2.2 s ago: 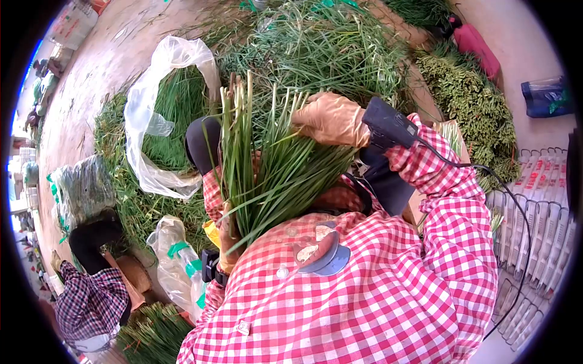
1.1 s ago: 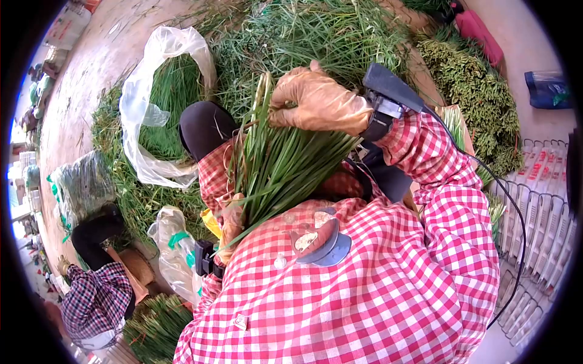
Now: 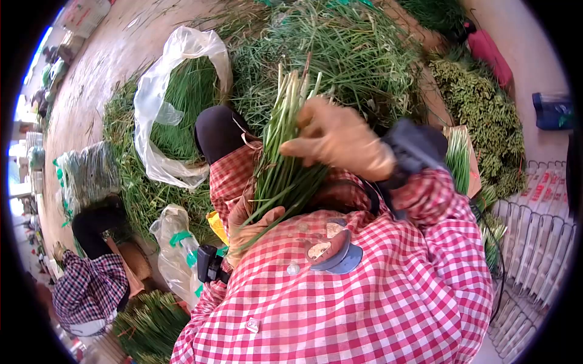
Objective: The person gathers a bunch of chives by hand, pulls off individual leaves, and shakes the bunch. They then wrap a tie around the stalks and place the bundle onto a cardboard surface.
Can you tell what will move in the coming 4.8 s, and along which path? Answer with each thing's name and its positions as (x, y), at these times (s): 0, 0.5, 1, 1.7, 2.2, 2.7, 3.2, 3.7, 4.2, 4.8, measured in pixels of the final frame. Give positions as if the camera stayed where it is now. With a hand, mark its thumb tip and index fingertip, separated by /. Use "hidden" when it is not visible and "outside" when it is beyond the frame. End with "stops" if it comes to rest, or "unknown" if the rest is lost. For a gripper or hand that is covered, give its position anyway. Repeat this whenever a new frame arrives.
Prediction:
bunch of green chives: (287, 155) (293, 157) (318, 138) (280, 139) hidden hidden hidden hidden hidden hidden
left hand: (250, 203)/(243, 191) (238, 207)/(242, 202) (301, 217)/(309, 170) (255, 198)/(265, 191) unknown
right hand: (289, 139)/(300, 124) (387, 87)/(388, 80) (324, 117)/(287, 117) (401, 58)/(382, 59) (288, 252)/(288, 248) (532, 76)/(510, 39) (356, 65)/(360, 32) (283, 139)/(282, 133) (307, 173)/(312, 166) (360, 107)/(361, 78)

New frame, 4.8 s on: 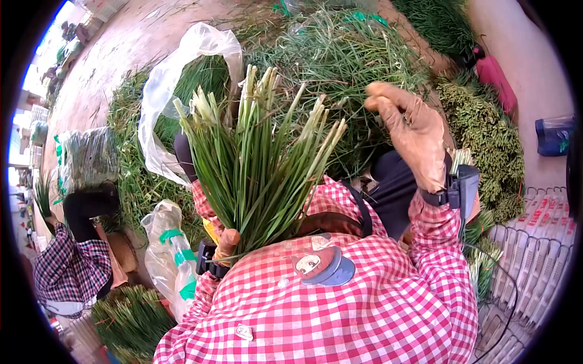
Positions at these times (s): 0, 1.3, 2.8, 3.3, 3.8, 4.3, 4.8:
right hand: (374, 112)/(376, 86) (353, 82)/(345, 76) (342, 101)/(338, 96) (307, 129)/(307, 93) (369, 68)/(362, 73) (320, 170)/(310, 175) (386, 122)/(388, 97)

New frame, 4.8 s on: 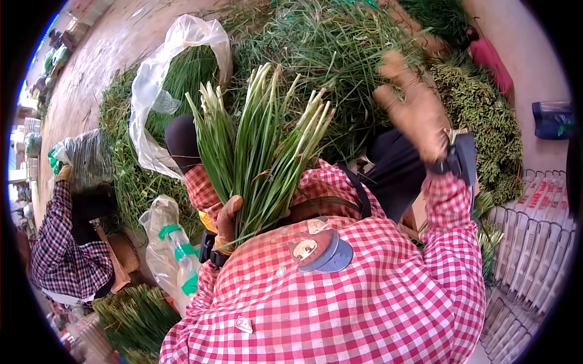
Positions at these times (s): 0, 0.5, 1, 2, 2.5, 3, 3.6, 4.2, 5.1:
bunch of green chives: (255, 155) (253, 151) (250, 152) (261, 150) (265, 151) (268, 146) hidden hidden (294, 143)
left hand: (233, 199)/(262, 176) (234, 194)/(261, 174) (234, 195)/(261, 177) (243, 188)/(257, 172) (252, 193)/(262, 181) (238, 186)/(255, 181) unknown
right hand: (374, 97)/(376, 71) (331, 124)/(328, 118) (312, 128)/(307, 119) (300, 211)/(290, 213) (246, 127)/(245, 104) (400, 14)/outside (268, 101)/(261, 83) (275, 123)/(295, 103) (313, 27)/(311, 29)

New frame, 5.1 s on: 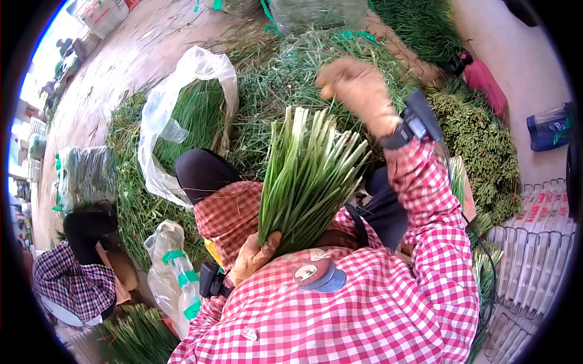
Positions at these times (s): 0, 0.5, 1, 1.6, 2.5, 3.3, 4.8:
right hand: (320, 77)/(318, 79) (290, 98)/(287, 103) (309, 147)/(313, 140) (328, 143)/(317, 118) (304, 205)/(307, 195) (276, 182)/(273, 177) (306, 201)/(316, 199)

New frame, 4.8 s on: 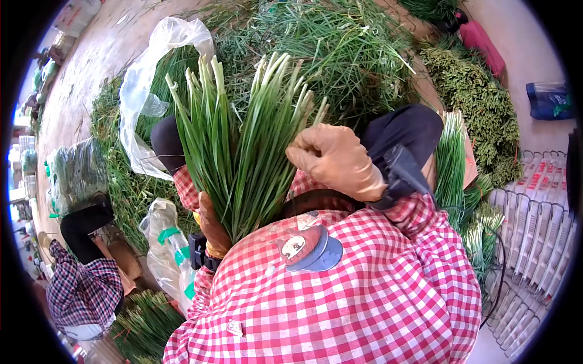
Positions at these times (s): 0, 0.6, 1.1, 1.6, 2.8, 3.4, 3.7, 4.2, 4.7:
bunch of green chives: hidden hidden (247, 156) (247, 158) (309, 151) (270, 151) (275, 154) (262, 149) (273, 154)
right hand: (286, 156)/(300, 154) (325, 164)/(333, 158) (311, 233)/(316, 231) (322, 163)/(330, 162) (333, 21)/(311, 28) (299, 127)/(295, 117) (328, 75)/(341, 38) (321, 151)/(316, 155) (285, 84)/(287, 87)

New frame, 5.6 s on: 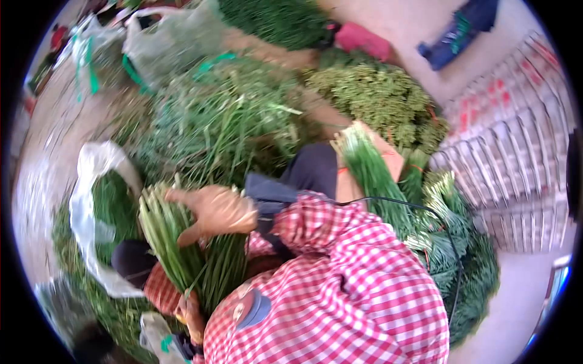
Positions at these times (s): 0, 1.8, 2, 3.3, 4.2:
bunch of green chives: (196, 250) (194, 250) (193, 252) (216, 250) (210, 251)
left hand: (193, 286)/(195, 273) (188, 286)/(190, 272) (190, 291)/(191, 277) (203, 301)/(202, 288) (204, 299)/(203, 287)
right hand: (184, 243)/(172, 196) (242, 131)/(251, 131) (228, 223)/(230, 224) (181, 178)/(171, 160) (198, 245)/(186, 228)

